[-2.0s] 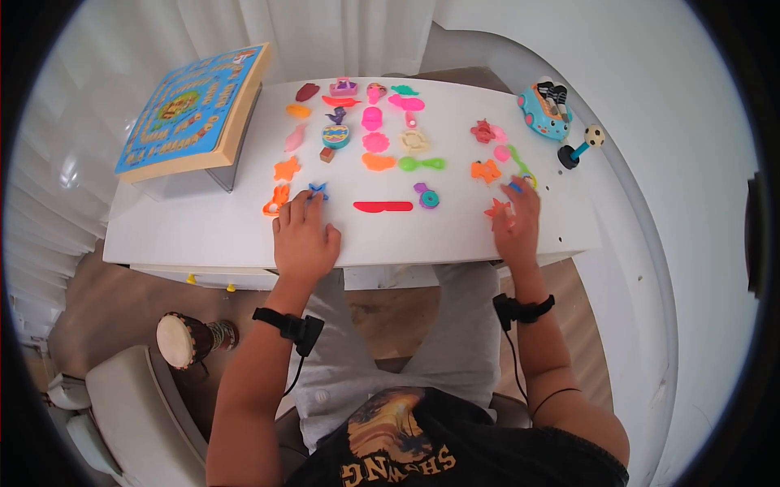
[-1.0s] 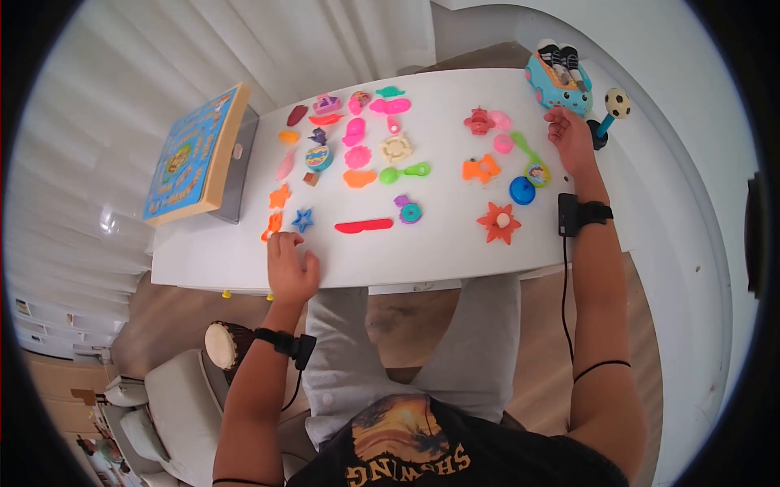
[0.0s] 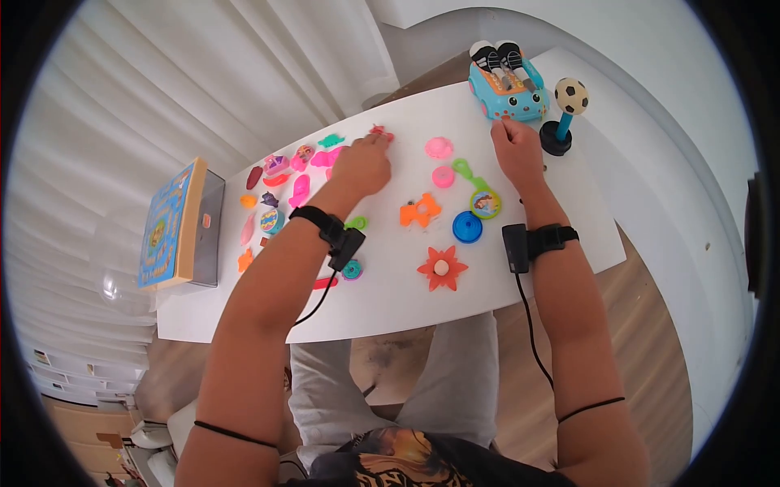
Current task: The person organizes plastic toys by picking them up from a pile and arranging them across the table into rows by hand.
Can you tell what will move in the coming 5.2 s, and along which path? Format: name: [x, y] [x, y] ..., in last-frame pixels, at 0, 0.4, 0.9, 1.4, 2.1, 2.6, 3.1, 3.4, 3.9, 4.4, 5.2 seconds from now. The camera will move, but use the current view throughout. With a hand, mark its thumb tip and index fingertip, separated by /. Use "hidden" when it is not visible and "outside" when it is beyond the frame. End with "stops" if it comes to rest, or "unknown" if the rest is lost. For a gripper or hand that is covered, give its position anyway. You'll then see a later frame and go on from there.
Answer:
red plastic toy mold: [380, 133] [364, 127] stops
light pink shell mold: [439, 147] [439, 147] [405, 152] [368, 147] stops
orange animal-shaped mold: [419, 211] [419, 211] [419, 211] [419, 211] [414, 214] [396, 218] [376, 169] [372, 161] stops
red-orange flower toy: [441, 268] [441, 268] [441, 268] [441, 268] [441, 268] [441, 268] [441, 268] [441, 268] [441, 268] [402, 243] hidden
left hand: [383, 160]/[384, 142] [377, 155]/[386, 126] [379, 182]/[404, 157] [349, 178]/[368, 154] [375, 242]/[409, 215] [375, 254]/[399, 223] [363, 207]/[372, 174] [359, 199]/[368, 166] [408, 264]/[428, 229] [395, 275]/[402, 233] [406, 208]/[415, 168]

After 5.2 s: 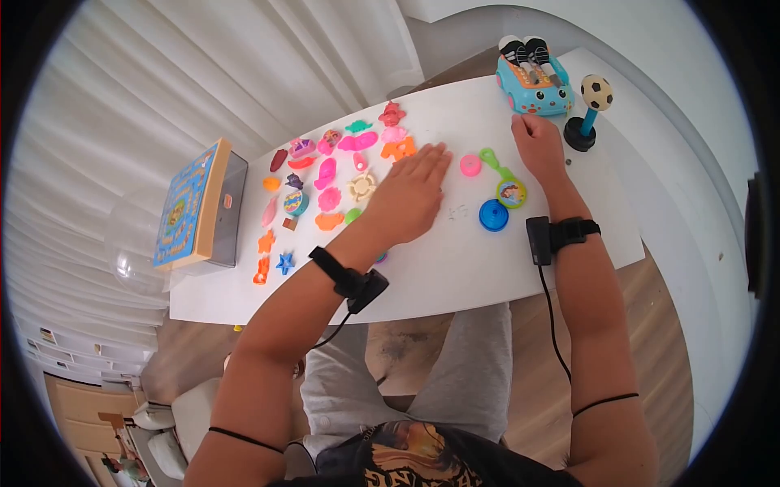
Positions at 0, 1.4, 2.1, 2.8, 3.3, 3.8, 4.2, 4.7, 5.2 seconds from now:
round pink lid: [470, 164] [424, 198] stops
round blue lid: [494, 215] [494, 215] [496, 219] [481, 222] [441, 231] [429, 232] stops
left hand: [434, 193]/[445, 154] [416, 239]/[427, 200] [477, 273]/[487, 229] [482, 274]/[488, 228] [450, 283]/[446, 237] [428, 292]/[430, 252] [327, 281]/[324, 254] [329, 282]/[325, 260] [327, 282]/[319, 258]

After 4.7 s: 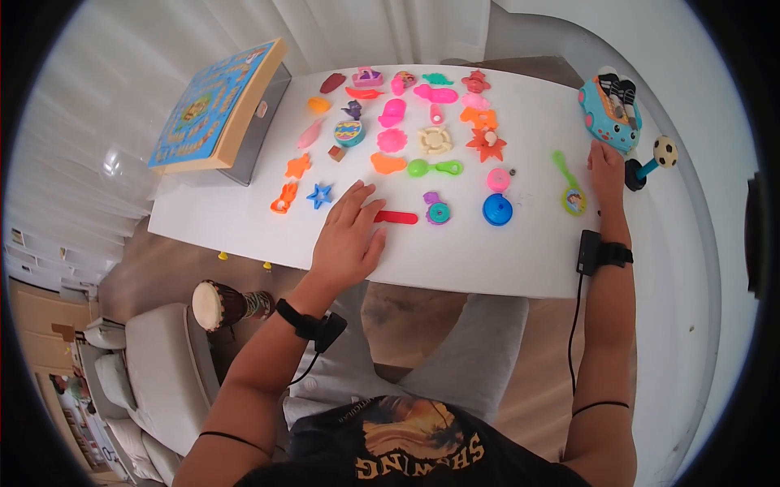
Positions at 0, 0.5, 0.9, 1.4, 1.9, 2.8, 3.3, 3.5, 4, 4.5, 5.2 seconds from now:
green toy rattle with picture: [570, 189] [570, 189] [570, 189] [570, 189] [558, 187] [550, 186] [552, 195] [553, 193] [550, 194] [553, 198] [557, 200]
right hand: [592, 140]/[590, 160] [601, 141]/[597, 162] [609, 142]/[602, 160] [609, 158]/[599, 177] [559, 210]/[563, 194] [552, 216]/[556, 196] [565, 211]/[567, 201] [564, 211]/[566, 201] [553, 213]/[560, 193] [549, 214]/[560, 191] [555, 213]/[561, 199]

